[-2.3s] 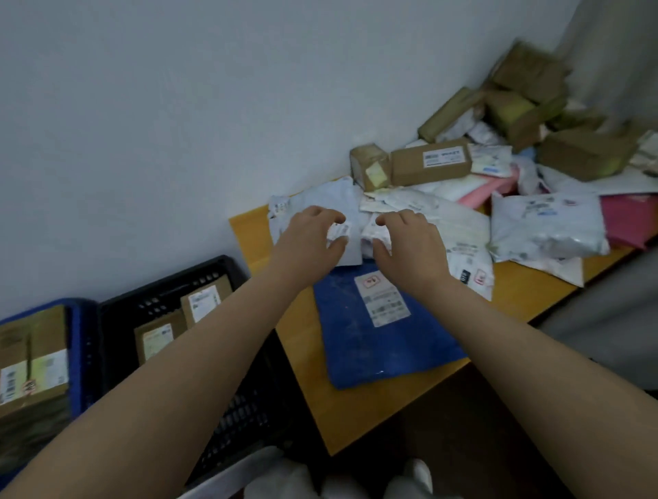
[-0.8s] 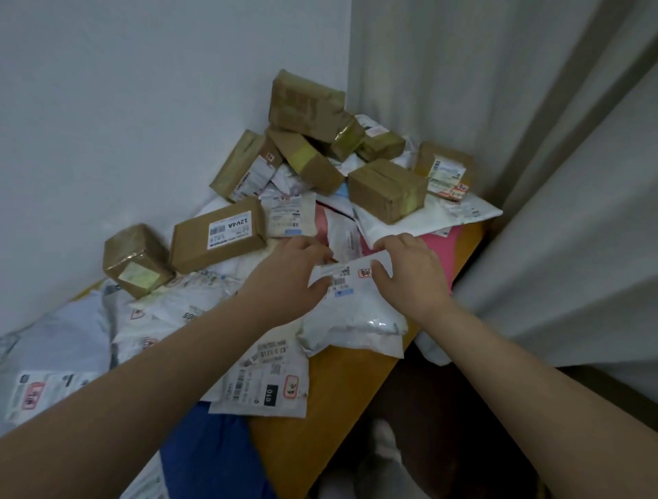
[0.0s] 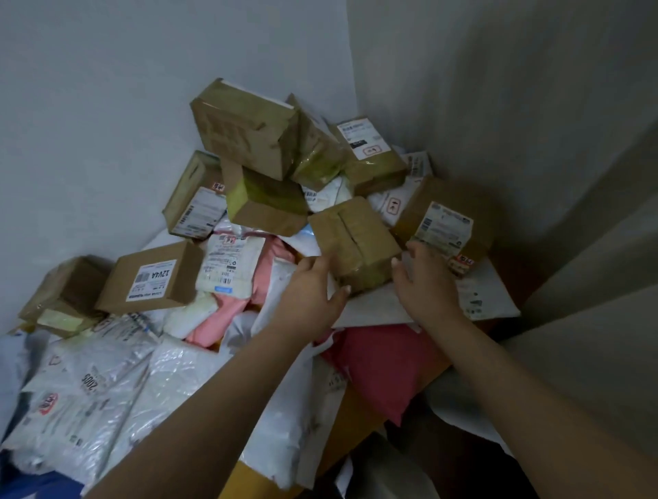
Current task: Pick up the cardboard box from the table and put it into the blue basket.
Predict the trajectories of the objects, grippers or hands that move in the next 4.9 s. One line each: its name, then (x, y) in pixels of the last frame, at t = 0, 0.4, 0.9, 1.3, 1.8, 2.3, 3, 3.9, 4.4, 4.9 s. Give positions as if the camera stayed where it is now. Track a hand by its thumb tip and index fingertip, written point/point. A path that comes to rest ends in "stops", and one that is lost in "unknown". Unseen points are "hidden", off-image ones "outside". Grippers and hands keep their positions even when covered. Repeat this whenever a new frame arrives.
taped brown cardboard box: (355, 242) (353, 244) (352, 242) (320, 241) (326, 249) (273, 309) outside outside outside outside
left hand: (347, 285)/(332, 248) (342, 255)/(331, 260) (324, 275)/(319, 255) (324, 260)/(307, 246) (313, 269)/(316, 256) (257, 327)/(246, 313) outside outside outside outside
right hand: (393, 259)/(405, 245) (399, 242)/(391, 265) (389, 225)/(375, 240) (358, 229)/(353, 249) (354, 234)/(331, 243) (310, 261)/(310, 259) outside outside outside outside

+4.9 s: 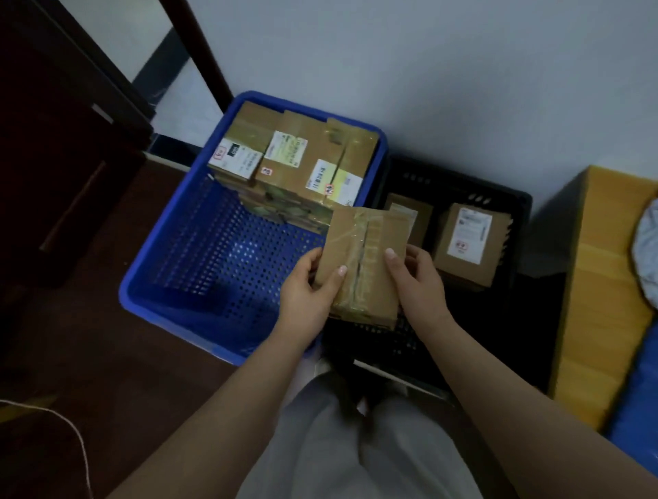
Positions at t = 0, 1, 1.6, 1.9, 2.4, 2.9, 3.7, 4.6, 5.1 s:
taped brown cardboard box: (363, 265) (240, 221) (233, 134) (251, 134) (241, 132) stops
left hand: (341, 266)/(325, 250) (211, 221)/(207, 208) (206, 130)/(202, 118) (228, 131)/(223, 119) (222, 136)/(213, 110) (268, 210)/(272, 189) outside outside outside
right hand: (389, 248)/(401, 242) (242, 198)/(262, 202) (242, 152)/(261, 146) (259, 187)/(272, 164) (261, 188)/(274, 165) (315, 245)/(332, 217) outside outside outside

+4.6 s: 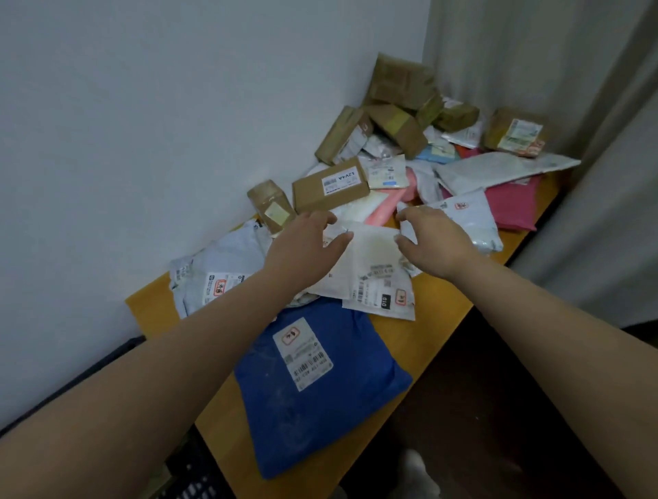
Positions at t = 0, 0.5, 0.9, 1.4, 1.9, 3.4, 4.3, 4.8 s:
flat cardboard box with 12V4A label: (330, 186) (330, 186) (330, 187) (327, 194) (315, 198) (353, 286) (273, 478) outside
left hand: (349, 229)/(336, 215) (353, 192)/(341, 196) (344, 183)/(328, 182) (355, 210)/(333, 200) (313, 182)/(311, 204) (333, 300)/(315, 286) outside outside
right hand: (396, 235)/(399, 214) (380, 185)/(378, 176) (357, 162)/(357, 155) (347, 170)/(350, 166) (347, 198)/(343, 179) (377, 268)/(370, 256) (289, 455)/(283, 425) outside

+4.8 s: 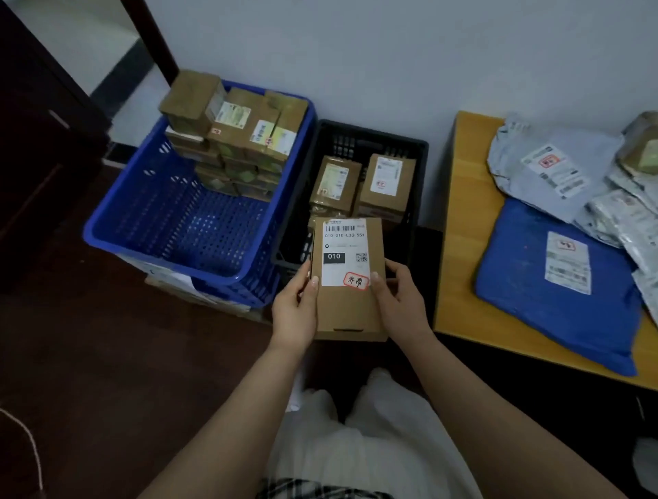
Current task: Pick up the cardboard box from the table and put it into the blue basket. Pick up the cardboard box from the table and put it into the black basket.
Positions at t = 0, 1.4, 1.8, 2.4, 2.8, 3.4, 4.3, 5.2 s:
flat cardboard box with 12V4A label: (349, 278) (214, 143) (226, 96) (234, 97) (234, 100) (204, 82) hidden hidden
left hand: (315, 279)/(311, 260) (196, 150)/(195, 144) (207, 107)/(200, 96) (217, 116)/(208, 90) (216, 120)/(218, 102) (177, 118)/(185, 105) (362, 24)/outside unknown
right hand: (373, 271)/(383, 257) (233, 146)/(249, 152) (229, 103)/(248, 108) (232, 121)/(244, 102) (237, 127)/(244, 104) (240, 141)/(251, 127) (436, 74)/(489, 47) unknown

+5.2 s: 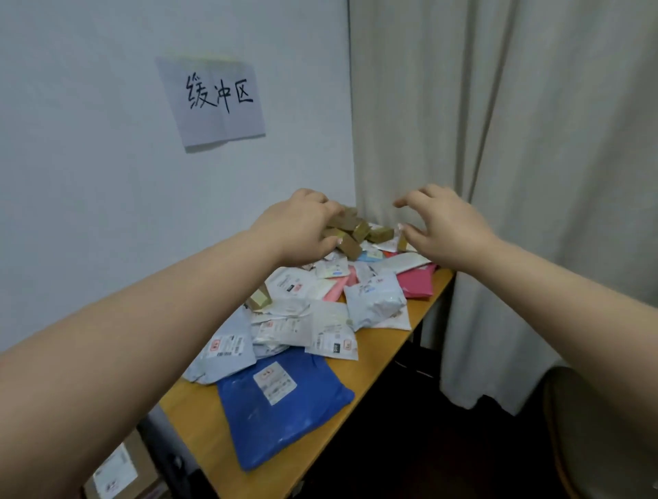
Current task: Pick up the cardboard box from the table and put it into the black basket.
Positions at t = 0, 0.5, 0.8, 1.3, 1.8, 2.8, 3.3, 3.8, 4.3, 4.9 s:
thick cardboard box with large 010 label: (345, 218) (345, 218) (345, 218) (345, 218) (339, 216) (326, 215) (316, 196) (318, 219) (313, 192) (328, 207)
left hand: (339, 233)/(342, 204) (339, 212)/(341, 200) (330, 210)/(330, 199) (339, 214)/(337, 205) (338, 216)/(333, 209) (312, 194)/(318, 203) (307, 191)/(304, 191) (307, 191)/(307, 185) (313, 183)/(294, 177) (335, 200)/(318, 192)
right hand: (400, 220)/(395, 197) (390, 208)/(390, 197) (379, 209)/(380, 199) (367, 217)/(368, 214) (349, 212)/(349, 201) (344, 224)/(339, 196) (341, 176)/(331, 189) (325, 191)/(313, 198) (325, 175)/(320, 178) (341, 192)/(334, 191)

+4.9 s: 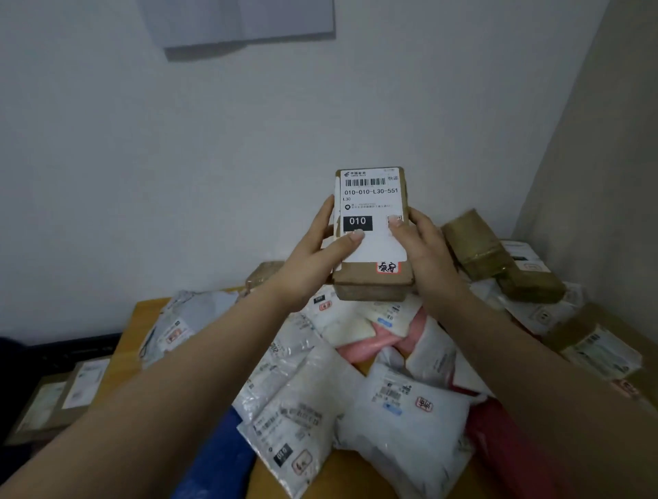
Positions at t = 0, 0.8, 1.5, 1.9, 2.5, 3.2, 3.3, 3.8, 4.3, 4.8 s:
thick cardboard box with large 010 label: (371, 233) (147, 384) outside outside (16, 403) (47, 385) (53, 388) (67, 403) stops
left hand: (361, 237)/(346, 197) (105, 393)/(103, 356) outside outside outside (21, 381)/(34, 385) (23, 382)/(34, 384) (33, 393)/(42, 392) (4, 404)/(8, 397) outside
right hand: (390, 219)/(390, 207) (144, 363)/(154, 361) outside outside (43, 392)/(75, 371) (65, 423)/(94, 375) (66, 423)/(94, 375) (70, 422)/(95, 375) (56, 412)/(86, 372) outside/(11, 408)

